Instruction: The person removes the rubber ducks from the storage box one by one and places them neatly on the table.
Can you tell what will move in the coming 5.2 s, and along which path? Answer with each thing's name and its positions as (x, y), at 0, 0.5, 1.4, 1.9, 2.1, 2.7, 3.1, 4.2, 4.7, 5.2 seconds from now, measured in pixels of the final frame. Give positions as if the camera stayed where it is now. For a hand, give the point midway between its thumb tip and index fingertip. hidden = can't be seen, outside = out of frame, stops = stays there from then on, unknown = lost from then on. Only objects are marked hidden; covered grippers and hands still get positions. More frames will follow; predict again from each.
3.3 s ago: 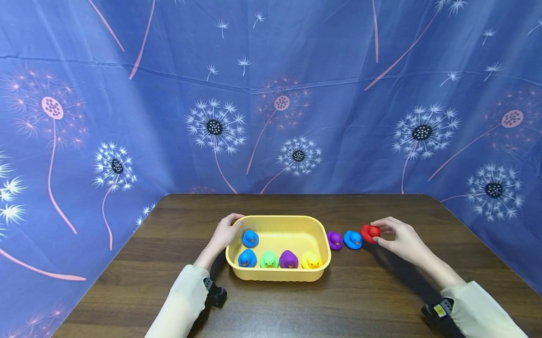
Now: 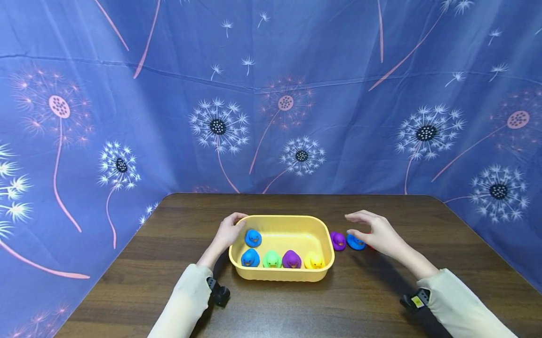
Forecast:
right hand: (354, 226) (336, 227) (313, 229) (300, 229) (294, 230) (282, 231) (270, 233) (256, 232) (255, 232) (256, 239)

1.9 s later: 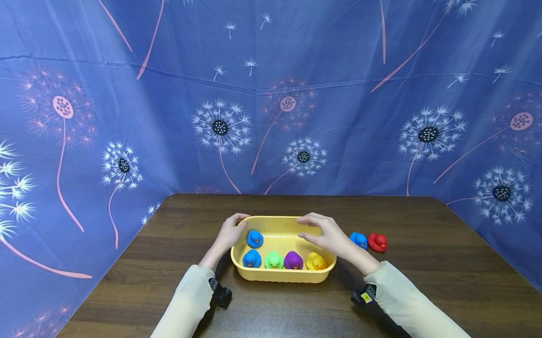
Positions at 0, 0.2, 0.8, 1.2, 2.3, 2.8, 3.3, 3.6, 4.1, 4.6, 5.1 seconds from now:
right hand: (302, 230) (296, 231) (284, 232) (272, 234) (257, 233) (257, 233) (258, 240) (260, 241) (260, 243) (261, 246) (262, 241)

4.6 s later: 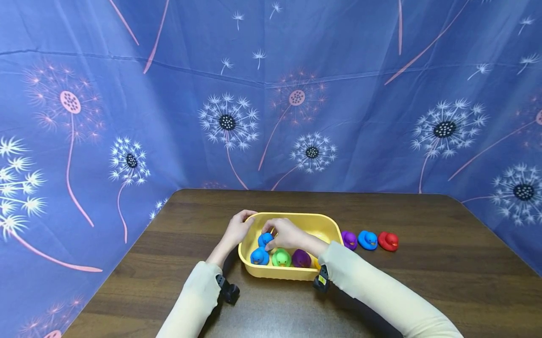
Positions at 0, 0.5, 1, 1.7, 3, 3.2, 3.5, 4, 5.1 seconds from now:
blue rubber duck: (266, 241) (268, 238) (274, 236) (282, 239) (303, 235) (306, 235) (312, 234) (322, 231) (343, 231)
right hand: (269, 243) (269, 239) (275, 237) (284, 241) (306, 236) (310, 236) (315, 235) (326, 232) (350, 232)

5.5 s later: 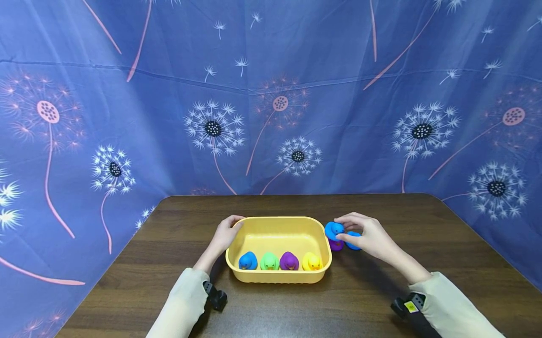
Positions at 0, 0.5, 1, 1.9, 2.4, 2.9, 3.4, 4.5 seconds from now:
blue rubber duck: (335, 231) (348, 231) (362, 231) (379, 230) (387, 231) (392, 234) (393, 238) (392, 241)
right hand: (342, 231) (355, 230) (370, 231) (389, 230) (397, 232) (402, 234) (402, 238) (402, 239)

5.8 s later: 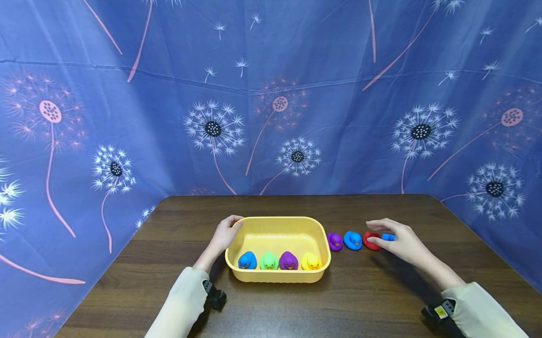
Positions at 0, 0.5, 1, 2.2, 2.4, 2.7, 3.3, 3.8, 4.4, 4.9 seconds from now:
right hand: (375, 234) (360, 237) (344, 240) (316, 251) (313, 254) (314, 259) (315, 266) (316, 266) (312, 259) (309, 254)

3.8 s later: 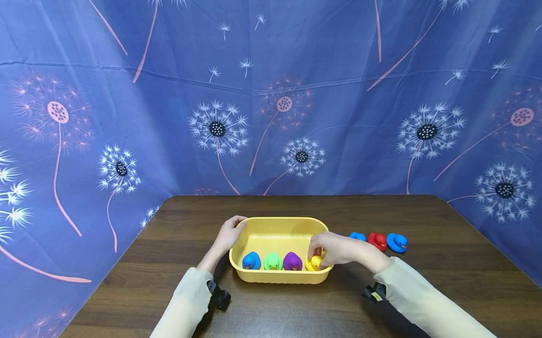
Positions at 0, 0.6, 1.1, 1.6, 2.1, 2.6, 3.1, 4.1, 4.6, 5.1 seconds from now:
yellow rubber duck: (314, 263) (310, 257) (310, 254) (309, 251) (315, 247) (322, 245) (328, 245) (344, 247) (347, 257) (347, 264)
right hand: (320, 267) (316, 260) (313, 255) (313, 252) (320, 249) (327, 248) (335, 247) (353, 250) (355, 261) (354, 268)

